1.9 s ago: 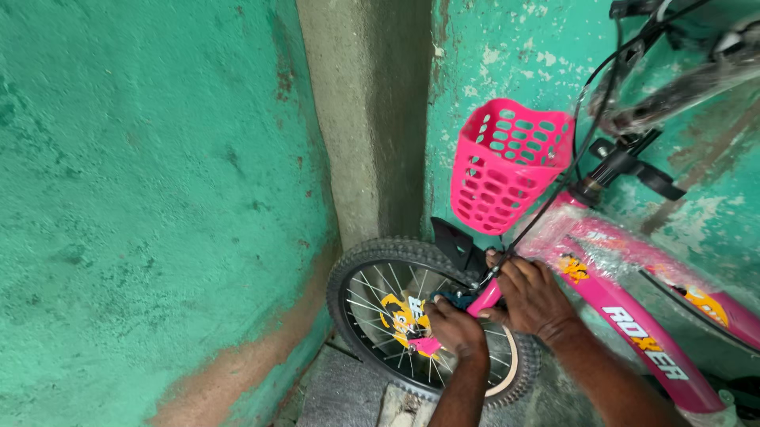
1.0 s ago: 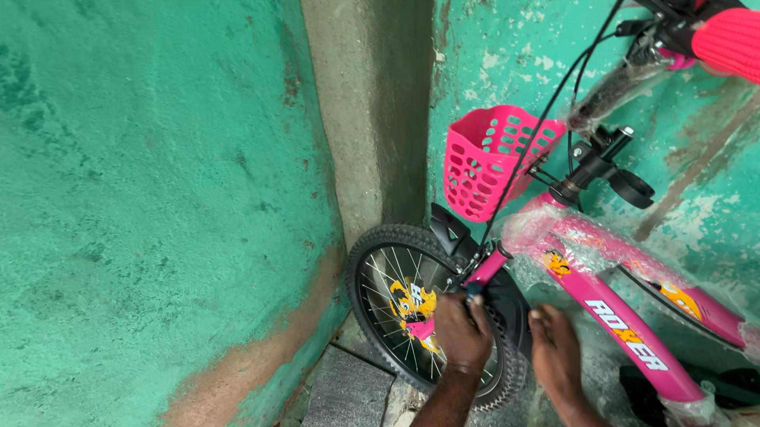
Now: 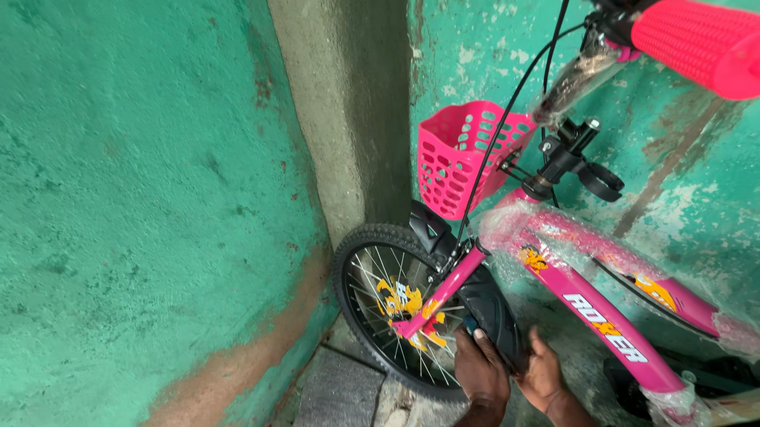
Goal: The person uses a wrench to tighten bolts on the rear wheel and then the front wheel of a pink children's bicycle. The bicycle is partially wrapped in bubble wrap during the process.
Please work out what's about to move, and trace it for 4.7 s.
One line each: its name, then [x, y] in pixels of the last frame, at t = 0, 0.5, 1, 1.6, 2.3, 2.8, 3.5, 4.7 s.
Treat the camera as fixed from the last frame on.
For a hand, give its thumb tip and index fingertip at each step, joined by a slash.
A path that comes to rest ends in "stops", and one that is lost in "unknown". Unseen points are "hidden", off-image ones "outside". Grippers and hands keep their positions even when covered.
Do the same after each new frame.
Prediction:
dark blue cloth: [471, 324] [469, 333] [458, 307] [472, 323] [468, 308] [466, 318] [484, 341] [432, 288]
left hand: [476, 328]/[471, 327] [472, 337]/[466, 336] [452, 302]/[447, 295] [476, 326]/[466, 318] [476, 313]/[470, 307] [475, 323]/[466, 320] [487, 345]/[477, 339] [429, 288]/[435, 296]
right hand: [533, 331]/[501, 336] [538, 346]/[514, 334] [571, 338]/[533, 331] [514, 341]/[496, 340] [506, 335]/[497, 336] [505, 336]/[500, 335] [512, 331]/[504, 326] [483, 320]/[521, 316]

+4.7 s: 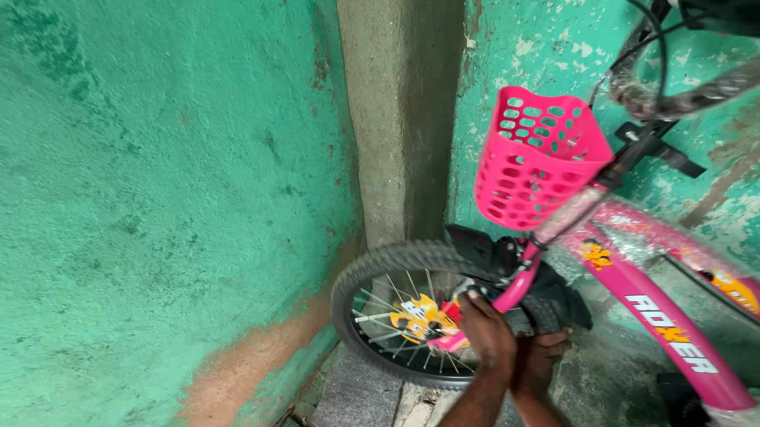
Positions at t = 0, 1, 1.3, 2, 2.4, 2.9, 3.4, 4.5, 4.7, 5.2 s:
pink children's bicycle: [572, 231] [590, 234] [592, 235] [582, 234] [586, 236] [589, 246] [590, 245] [600, 237] stops
dark blue cloth: [477, 291] [438, 261] [444, 258] [459, 251] [454, 251] [446, 247] [445, 246] hidden hidden hidden
left hand: [475, 291]/[479, 299] [432, 263]/[429, 258] [461, 202]/[457, 198] [448, 245]/[440, 250] [440, 238]/[436, 249] [436, 236]/[431, 249] [433, 233]/[430, 246] [525, 229]/[510, 236] [515, 214]/[509, 215] [494, 203]/[490, 206]
right hand: [522, 329]/[563, 330] [517, 322]/[529, 348] [522, 322]/[530, 348] [529, 316]/[536, 326] [496, 335]/[499, 346] [480, 316]/[482, 293] [491, 289]/[504, 248] [506, 287]/[560, 266] [503, 291]/[556, 267] [502, 292]/[555, 268]

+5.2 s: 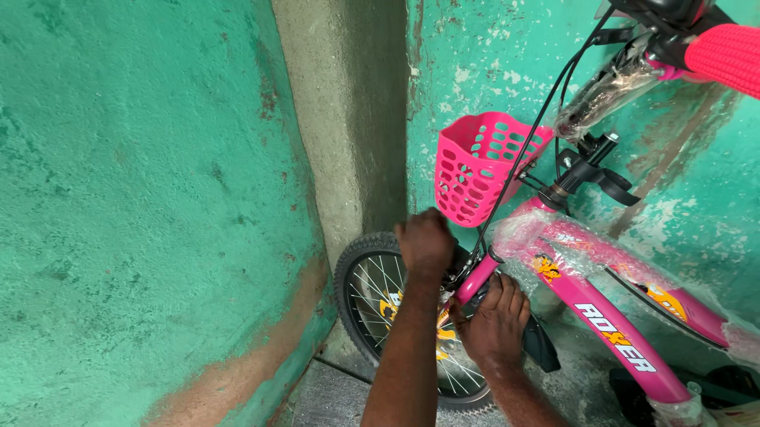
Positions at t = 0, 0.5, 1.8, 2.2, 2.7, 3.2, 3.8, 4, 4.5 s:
dark blue cloth: hidden [427, 243] [454, 221] [507, 261] [530, 199] [472, 216] [504, 273] [479, 262] [451, 266]
left hand: [439, 217]/[436, 220] [434, 263]/[435, 236] [455, 228]/[448, 215] [497, 244]/[490, 241] [485, 231]/[487, 221] [479, 232]/[474, 229] [490, 255]/[465, 253] [480, 252]/[460, 250] [452, 290]/[447, 272]
right hand: [453, 301]/[496, 273] [455, 301]/[496, 274] [460, 306]/[498, 275] [513, 269]/[513, 256] [544, 198]/[545, 179] [474, 223]/[475, 195] [501, 278]/[486, 262] [526, 275]/[493, 252] [475, 297]/[476, 267]

